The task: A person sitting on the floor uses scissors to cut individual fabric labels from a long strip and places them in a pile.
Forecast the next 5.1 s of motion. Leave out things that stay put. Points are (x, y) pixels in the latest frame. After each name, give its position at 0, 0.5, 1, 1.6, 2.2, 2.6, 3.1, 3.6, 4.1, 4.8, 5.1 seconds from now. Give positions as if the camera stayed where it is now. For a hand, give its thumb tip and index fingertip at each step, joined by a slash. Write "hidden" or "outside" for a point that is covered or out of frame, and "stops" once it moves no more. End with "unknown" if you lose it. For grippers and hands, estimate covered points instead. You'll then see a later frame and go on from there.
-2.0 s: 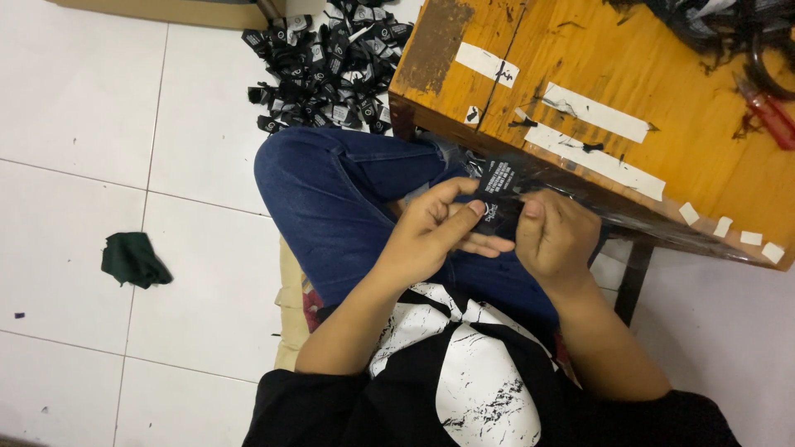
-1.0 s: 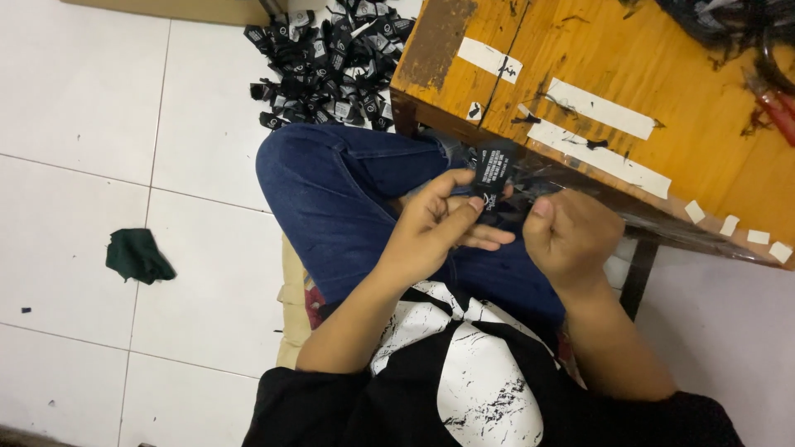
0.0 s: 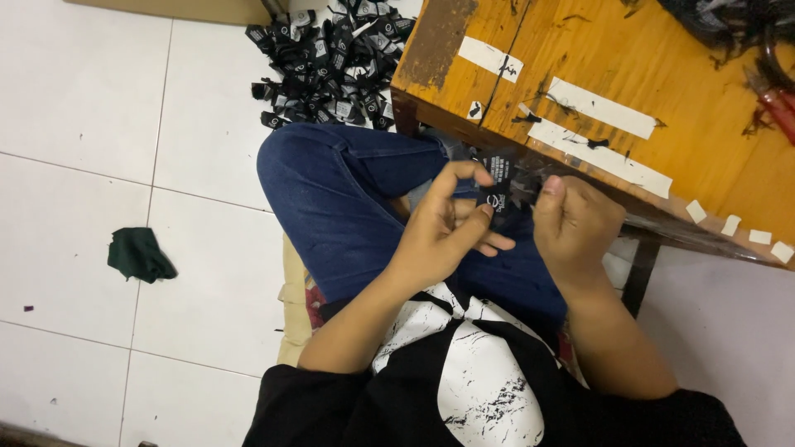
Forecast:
black fabric label with white print: (496, 187) (543, 188) (606, 192) (551, 191) hidden hidden hidden hidden hidden hidden hidden
small black thread snips: (532, 192) (593, 210) (643, 228) (627, 227) (791, 212) outside outside (756, 2) (535, 116) (568, 140) (586, 136)
black and white folded fabric label: hidden hidden hidden hidden hidden hidden hidden (654, 28) (484, 121) (488, 146) (500, 157)
clear plastic bag: (534, 175) (534, 175) (534, 175) (594, 210) (572, 215) (566, 211) (557, 195) (557, 195) hidden hidden hidden
left hand: (482, 213)/(489, 180) (509, 236)/(495, 199) (511, 211)/(542, 180) (530, 200)/(521, 180) (474, 177)/(478, 156) (474, 196)/(478, 153) (435, 225)/(425, 178) (427, 233)/(403, 191) (499, 145)/(474, 102) (472, 134)/(466, 96) (493, 137)/(507, 121)
right hand: (563, 175)/(553, 227) (544, 204)/(565, 209) (616, 223)/(629, 197) (628, 222)/(625, 205) (773, 187)/(775, 197) outside/(786, 183) (762, 72)/outside (693, 36)/(684, 23) (529, 147)/(509, 143) (511, 149)/(517, 134) (519, 130)/(512, 133)

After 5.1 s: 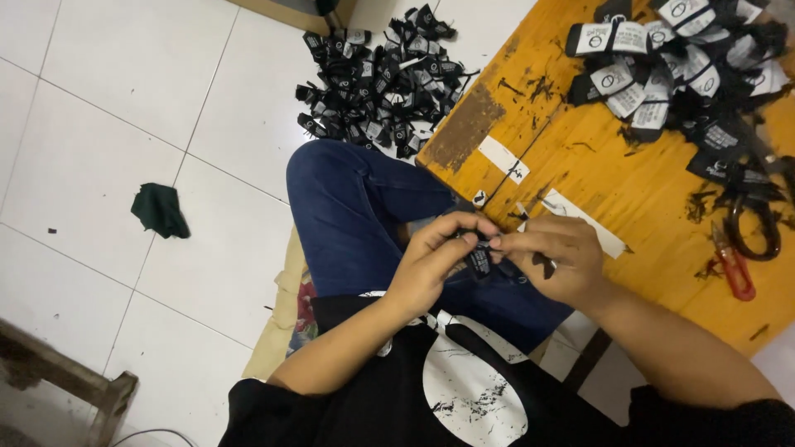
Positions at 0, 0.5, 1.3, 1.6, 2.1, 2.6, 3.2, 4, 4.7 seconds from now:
small black thread snips: (544, 262) (531, 230) (536, 232) (532, 240) (542, 225) (525, 216) (498, 222) stops
black and white folded fabric label: (478, 252) (473, 224) (479, 235) (480, 245) (485, 238) (463, 225) stops
left hand: (478, 234)/(492, 223) (484, 221)/(484, 196) (495, 248)/(490, 228) (501, 247)/(490, 264) (507, 240)/(497, 265) (482, 223)/(493, 229) (484, 218)/(492, 222) stops
right hand: (498, 236)/(491, 240) (488, 236)/(498, 225) (503, 230)/(500, 225) (497, 240)/(495, 234) (503, 232)/(502, 225) (543, 201)/(508, 231) (524, 216)/(518, 266) (516, 217)/(520, 268) (515, 213)/(522, 266)

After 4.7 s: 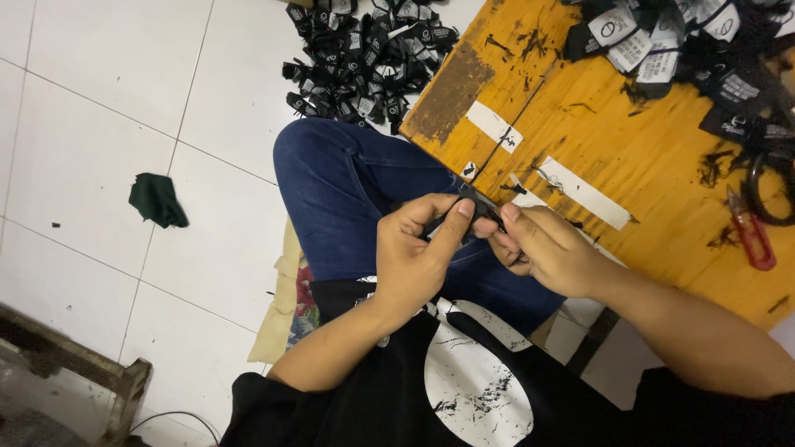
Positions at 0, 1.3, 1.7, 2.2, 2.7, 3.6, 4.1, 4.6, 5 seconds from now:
small black thread snips: (489, 209) (490, 207) (492, 207) (493, 207) (493, 206) (493, 208) (493, 206) (495, 204) (524, 182)
left hand: (472, 205)/(483, 210) (479, 202)/(490, 211) (482, 206)/(492, 211) (487, 206)/(497, 211) (490, 208)/(497, 209) (484, 210)/(484, 204) (485, 211)/(486, 205) (487, 209)/(487, 205) (456, 194)/(475, 186)
right hand: (510, 197)/(520, 256) (510, 195)/(523, 251) (508, 192)/(523, 255) (509, 191)/(520, 254) (511, 191)/(509, 256) (511, 196)/(521, 256) (508, 197)/(526, 260) (509, 195)/(529, 258) (548, 166)/(515, 213)

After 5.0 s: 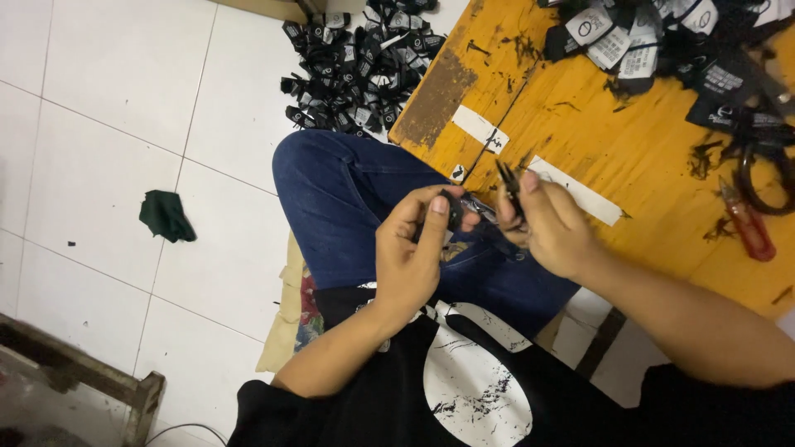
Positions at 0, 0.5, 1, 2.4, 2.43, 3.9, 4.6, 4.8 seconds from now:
small black thread snips: (511, 185) (529, 180) (534, 226) (527, 191) (527, 191) (560, 145) (473, 216) (472, 216)
black and white folded fabric label: (450, 214) (470, 227) (453, 211) (468, 225) (468, 225) (440, 224) (434, 228) (434, 229)
left hand: (440, 200)/(460, 191) (450, 210)/(478, 192) (435, 206)/(443, 169) (483, 228)/(490, 246) (481, 228)/(488, 247) (455, 222)/(460, 226) (462, 227)/(462, 223) (460, 228)/(463, 225)
right hand: (532, 168)/(504, 215) (487, 194)/(484, 187) (469, 253)/(483, 215) (488, 208)/(484, 207) (486, 212)/(484, 209) (546, 151)/(526, 175) (486, 209)/(493, 260) (486, 209)/(495, 263)

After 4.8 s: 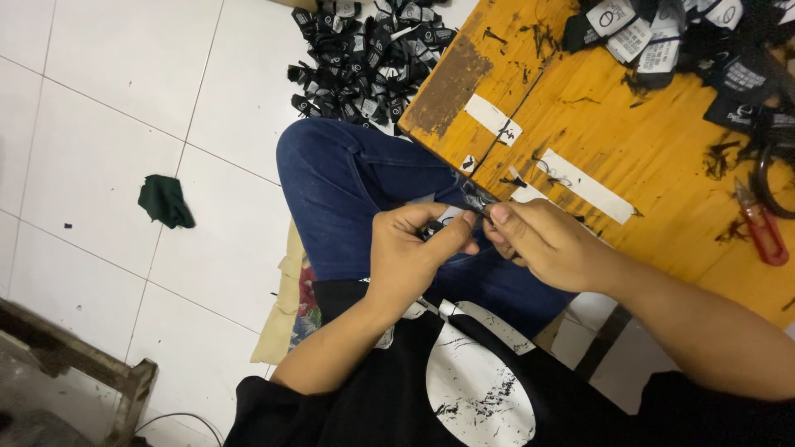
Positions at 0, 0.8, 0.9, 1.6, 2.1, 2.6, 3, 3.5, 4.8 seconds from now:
small black thread snips: (486, 210) (484, 208) (485, 208) (482, 211) (482, 211) (484, 194) (521, 235) (519, 202) (477, 220)
left hand: (473, 222)/(475, 218) (478, 219)/(481, 221) (479, 219)/(480, 221) (476, 228)/(481, 229) (476, 227)/(480, 231) (480, 224)/(484, 231) (441, 200)/(478, 199) (449, 227)/(450, 177) (460, 235)/(463, 233)
right hand: (501, 203)/(507, 258) (499, 204)/(511, 257) (501, 203)/(514, 255) (498, 203)/(518, 258) (496, 203)/(516, 258) (505, 187)/(510, 245) (461, 244)/(469, 217) (477, 219)/(476, 211) (493, 210)/(495, 258)

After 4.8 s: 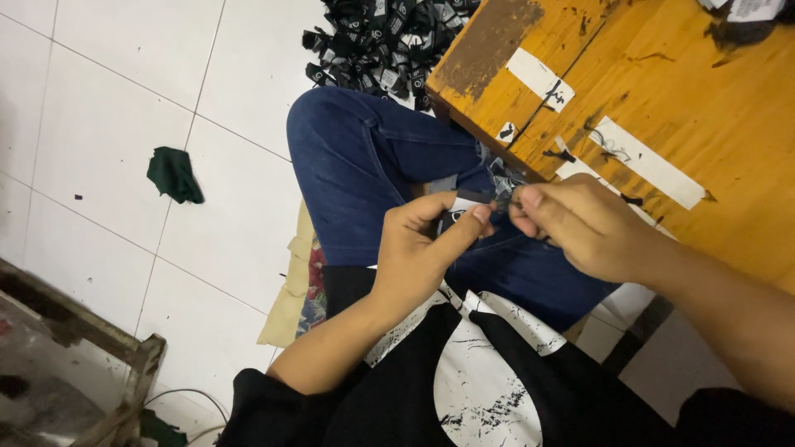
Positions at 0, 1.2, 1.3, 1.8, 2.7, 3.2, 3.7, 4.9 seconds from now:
small black thread snips: (508, 200) (491, 202) (492, 201) (549, 201) (542, 192) (542, 194) (547, 183) (500, 216)
black and white folded fabric label: (466, 209) (462, 215) (462, 215) (473, 215) (485, 214) (486, 216) (477, 213) (451, 226)
left hand: (489, 215)/(492, 213) (488, 218)/(493, 214) (487, 219)/(492, 215) (460, 200)/(501, 200) (469, 212)/(472, 187) (484, 217)/(479, 204) (490, 219)/(490, 216) (477, 225)/(476, 214)
right hand: (528, 188)/(526, 242) (513, 184)/(532, 251) (512, 183)/(533, 251) (508, 227)/(506, 202) (509, 189)/(504, 199) (509, 185)/(499, 209) (502, 199)/(503, 193) (517, 202)/(508, 250)

